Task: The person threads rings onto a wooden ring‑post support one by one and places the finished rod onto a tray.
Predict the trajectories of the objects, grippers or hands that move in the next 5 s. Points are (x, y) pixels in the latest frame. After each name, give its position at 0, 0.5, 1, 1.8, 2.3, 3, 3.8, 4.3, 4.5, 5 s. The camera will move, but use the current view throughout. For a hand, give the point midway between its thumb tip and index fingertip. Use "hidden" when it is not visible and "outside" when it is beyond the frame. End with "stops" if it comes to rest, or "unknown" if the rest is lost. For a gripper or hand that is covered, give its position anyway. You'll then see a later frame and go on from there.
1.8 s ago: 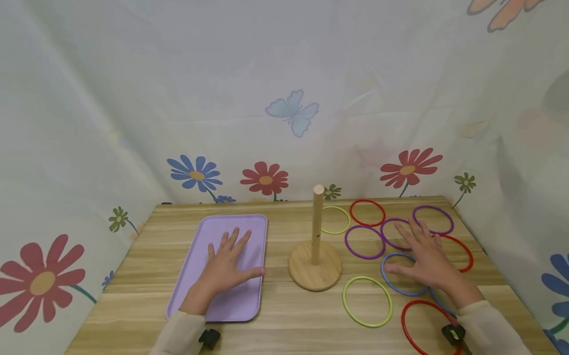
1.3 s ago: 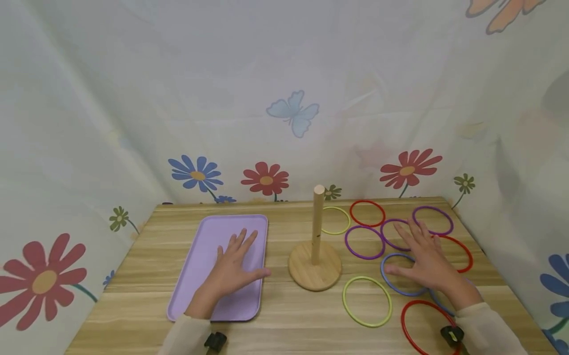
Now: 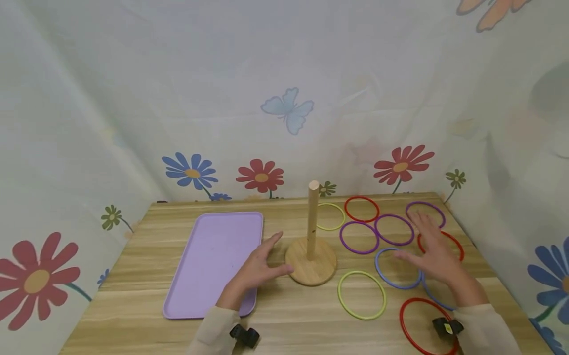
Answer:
red plastic ring: (429, 327) (429, 327) (429, 327) (429, 327) (415, 321) (394, 301) (394, 276) (396, 267) (395, 266) (393, 260)
left hand: (282, 247) (287, 253) (288, 252) (289, 257) (288, 257) unknown
right hand: (393, 231) (400, 249) (406, 278) (408, 301) (407, 295) (407, 305) (404, 291) (405, 286) (404, 284) (403, 278)

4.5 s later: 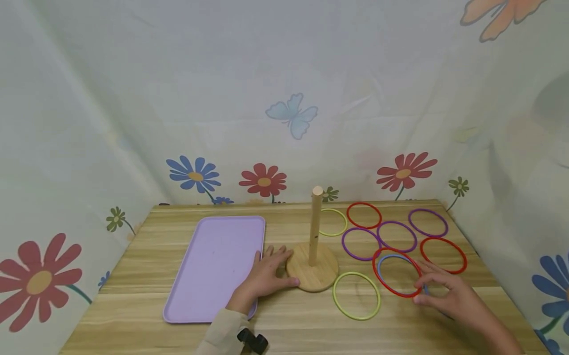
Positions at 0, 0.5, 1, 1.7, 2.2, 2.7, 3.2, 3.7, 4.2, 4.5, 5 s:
red plastic ring: (398, 272) (396, 266) (395, 258) (390, 244) (387, 234) (383, 224) (380, 213) (377, 201) (368, 190) (364, 189) (355, 187)
right hand: (407, 291) (406, 285) (405, 277) (400, 263) (398, 252) (395, 243) (394, 231) (391, 221) (384, 213) (380, 209) (372, 206)

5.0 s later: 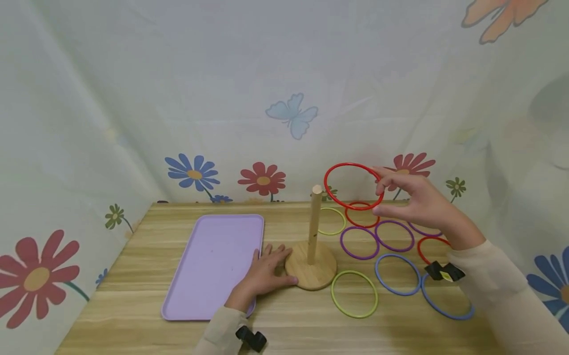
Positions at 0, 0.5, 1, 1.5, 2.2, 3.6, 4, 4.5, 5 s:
red plastic ring: (354, 186) (343, 188) (340, 188) (335, 194) (327, 206) (320, 231) (319, 240) (316, 248) (313, 254)
right hand: (371, 206) (361, 206) (358, 206) (351, 211) (341, 222) (331, 247) (329, 252) (325, 259) (323, 265)

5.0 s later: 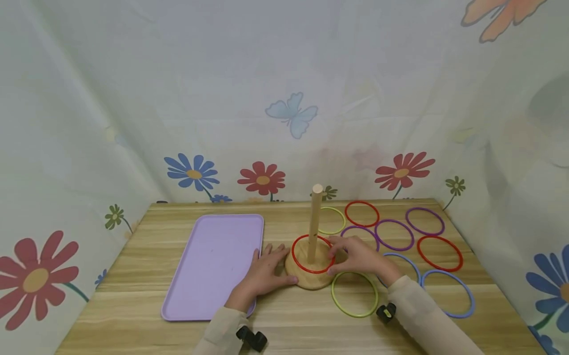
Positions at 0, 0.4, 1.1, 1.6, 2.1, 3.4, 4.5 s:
right hand: (323, 265) (322, 268) (318, 267) (315, 261) (318, 259) (362, 288) (365, 296)

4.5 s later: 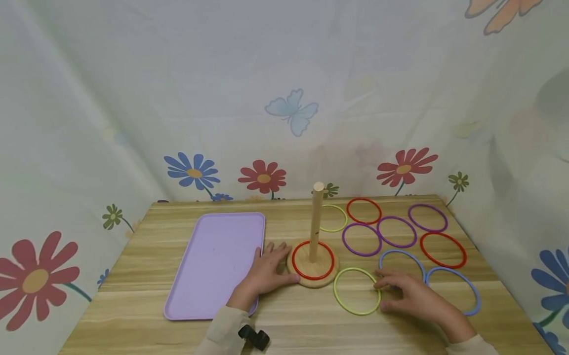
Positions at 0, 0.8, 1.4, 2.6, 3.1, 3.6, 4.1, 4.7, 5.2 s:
yellow-green plastic ring: (357, 291) (359, 291) (359, 292) (360, 283) (361, 273) (369, 254) (367, 233) (367, 208) (365, 199)
right hand: (368, 294) (367, 304) (368, 305) (369, 295) (370, 288) (377, 269) (376, 250) (375, 227) (373, 217)

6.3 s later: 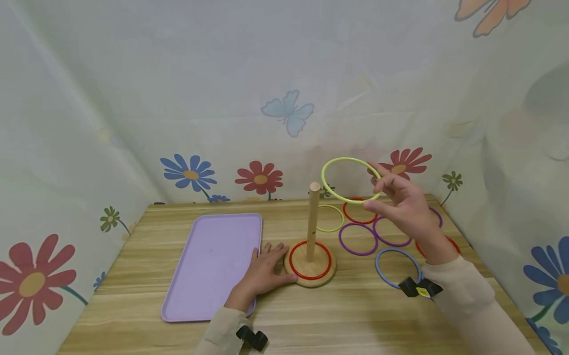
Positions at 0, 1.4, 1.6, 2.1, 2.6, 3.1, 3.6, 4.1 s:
yellow-green plastic ring: (351, 179) (326, 191) (324, 194) (323, 200) (322, 206) (321, 213) (320, 222) (319, 233)
right hand: (363, 198) (337, 210) (335, 213) (333, 218) (332, 223) (330, 231) (328, 239) (326, 250)

